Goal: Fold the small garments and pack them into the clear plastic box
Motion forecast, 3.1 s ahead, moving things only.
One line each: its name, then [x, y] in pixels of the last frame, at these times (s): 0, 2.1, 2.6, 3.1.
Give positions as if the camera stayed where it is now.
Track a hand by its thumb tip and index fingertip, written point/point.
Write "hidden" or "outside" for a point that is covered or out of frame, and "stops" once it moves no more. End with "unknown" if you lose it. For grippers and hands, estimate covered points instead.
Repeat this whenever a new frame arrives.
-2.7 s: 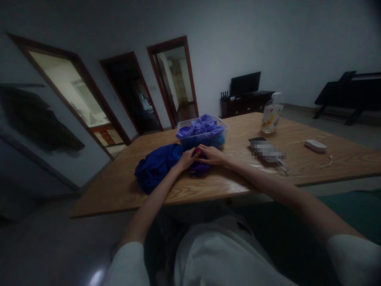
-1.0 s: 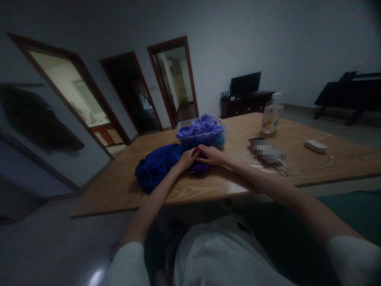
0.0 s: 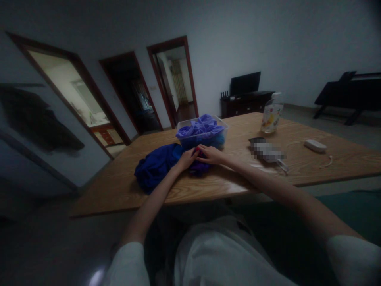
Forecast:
right hand: [196, 159]/[196, 152] [202, 157]/[195, 146] stops

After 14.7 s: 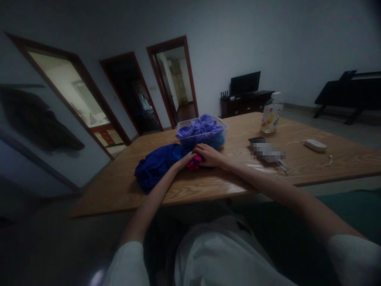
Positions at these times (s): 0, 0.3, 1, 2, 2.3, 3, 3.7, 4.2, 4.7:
right hand: [197, 162]/[193, 153] [196, 162]/[193, 153] [199, 158]/[196, 153] [195, 164]/[190, 149] [197, 160]/[194, 155] [198, 151]/[198, 150] [195, 165]/[188, 149] [197, 165]/[189, 149] [197, 158]/[195, 150]

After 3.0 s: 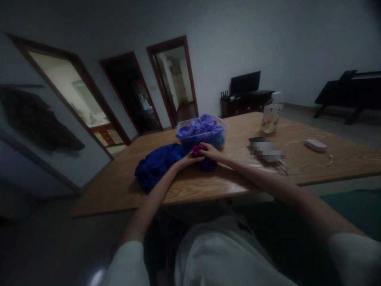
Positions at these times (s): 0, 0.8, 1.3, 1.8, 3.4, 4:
purple and pink garment: [202, 158] [194, 160] [194, 163] [198, 160] [199, 158] [199, 157]
left hand: [204, 159]/[204, 150] [197, 149]/[200, 148] unknown
right hand: [198, 151]/[199, 150] [195, 165]/[188, 148] [197, 165]/[189, 149] [198, 158]/[195, 150] [201, 155]/[197, 147] [203, 156]/[196, 146]

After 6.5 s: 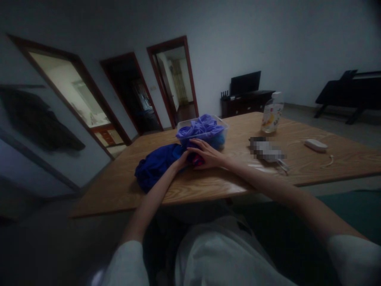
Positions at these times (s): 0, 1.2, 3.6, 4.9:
right hand: [196, 167]/[188, 148] [200, 160]/[192, 150] [197, 158]/[194, 148] [198, 164]/[189, 150]

